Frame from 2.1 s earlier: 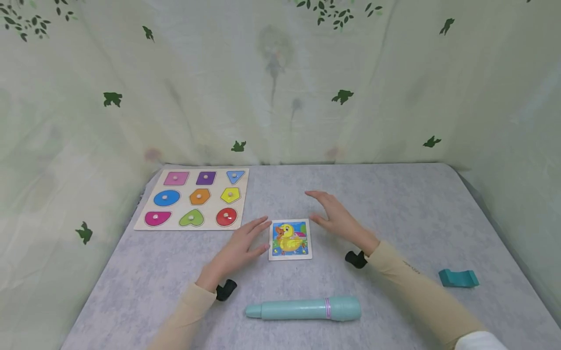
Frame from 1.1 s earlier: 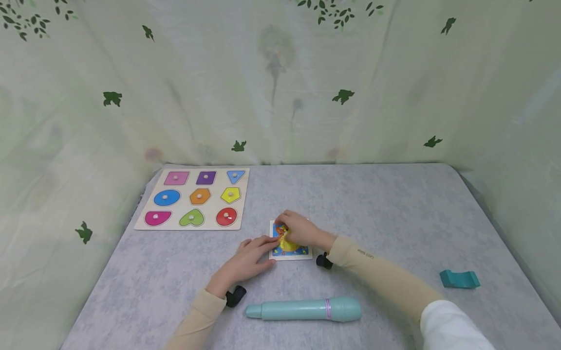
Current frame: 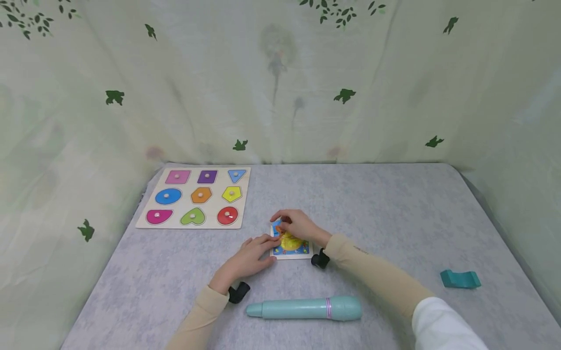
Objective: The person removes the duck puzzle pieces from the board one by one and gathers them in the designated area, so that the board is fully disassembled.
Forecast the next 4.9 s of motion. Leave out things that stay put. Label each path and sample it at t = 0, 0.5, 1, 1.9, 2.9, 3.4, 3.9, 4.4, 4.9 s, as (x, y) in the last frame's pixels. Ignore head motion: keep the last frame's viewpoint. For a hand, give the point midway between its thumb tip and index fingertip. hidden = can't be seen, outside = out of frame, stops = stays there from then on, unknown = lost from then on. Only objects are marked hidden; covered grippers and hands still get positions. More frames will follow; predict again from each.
blue puzzle piece with orange beak: (278, 227) (314, 215) (320, 218) hidden (321, 219) stops
puzzle piece with duck head: (290, 228) (290, 228) (290, 228) (290, 228) (290, 227) (290, 225) (323, 216) (333, 219) (331, 219)
right hand: (268, 222) (305, 212) (312, 215) (287, 222) (280, 228) (281, 219) (313, 211) (326, 215) (323, 216)

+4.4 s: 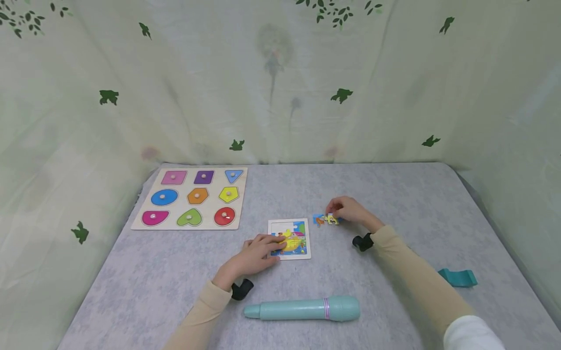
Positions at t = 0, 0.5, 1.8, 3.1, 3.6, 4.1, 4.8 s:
blue and green corner puzzle piece: (299, 227) (299, 227) (301, 227) (343, 216) stops
right hand: (323, 215) (321, 216) (291, 231) (333, 212) (337, 215) (335, 215) (295, 232)

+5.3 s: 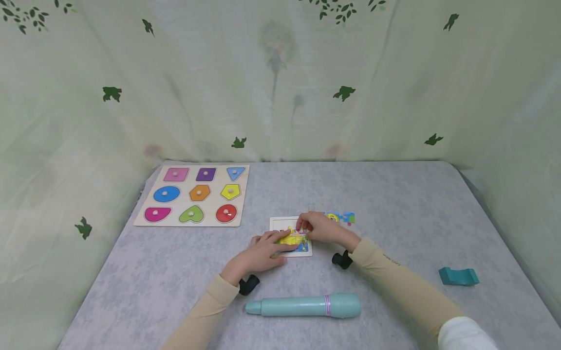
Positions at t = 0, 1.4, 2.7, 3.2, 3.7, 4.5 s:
puzzle piece with pink patch and duck tail: (302, 234) (346, 226) stops
right hand: (295, 233) (338, 220) (328, 224) (290, 232) (283, 233) (290, 225)

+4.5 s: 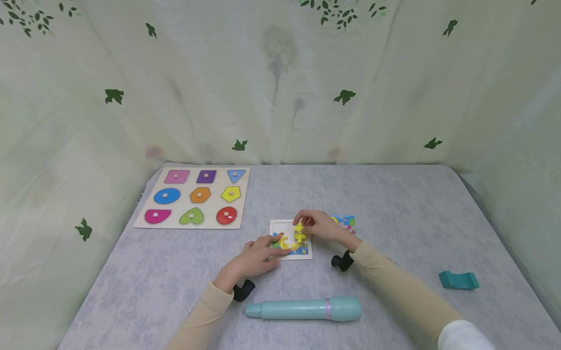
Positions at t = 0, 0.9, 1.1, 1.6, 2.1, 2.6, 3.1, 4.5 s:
yellow cross-shaped puzzle piece: (299, 233) (336, 233) stops
blue puzzle piece with duck chest: (277, 236) (277, 236) (277, 236) (277, 236) (277, 236) (279, 237) (280, 236) (320, 233)
left hand: (276, 256) (276, 256) (277, 256) (275, 256) (265, 256) stops
right hand: (290, 228) (327, 226) (326, 227) (313, 225) (279, 234) (273, 235) (274, 232) (310, 229)

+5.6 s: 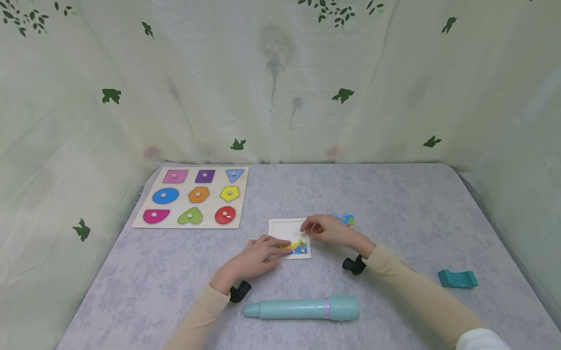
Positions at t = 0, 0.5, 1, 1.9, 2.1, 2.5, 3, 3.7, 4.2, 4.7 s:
blue corner puzzle piece with yellow edge: (301, 248) (300, 248) (300, 247) (300, 245) (310, 243) (339, 242) (350, 248) stops
left hand: (278, 256) (279, 257) (278, 257) (278, 257) (278, 257) (278, 256) (279, 256) (277, 257) (267, 259) (267, 260)
right hand: (299, 234) (295, 242) (294, 241) (291, 239) (301, 237) (331, 235) (342, 241) (343, 242) (313, 239) (286, 243)

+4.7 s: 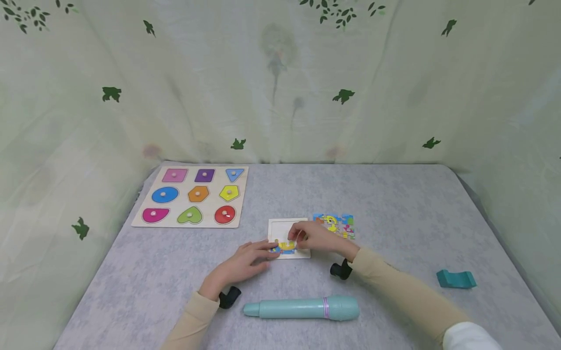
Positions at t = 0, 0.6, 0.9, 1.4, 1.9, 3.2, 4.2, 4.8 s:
puzzle piece with duck belly and water: (288, 248) (288, 247) (287, 247) (306, 240) (333, 244) (335, 249) hidden hidden
right hand: (286, 243) (281, 244) (280, 244) (298, 233) (324, 239) (306, 236) (272, 243) (271, 240)

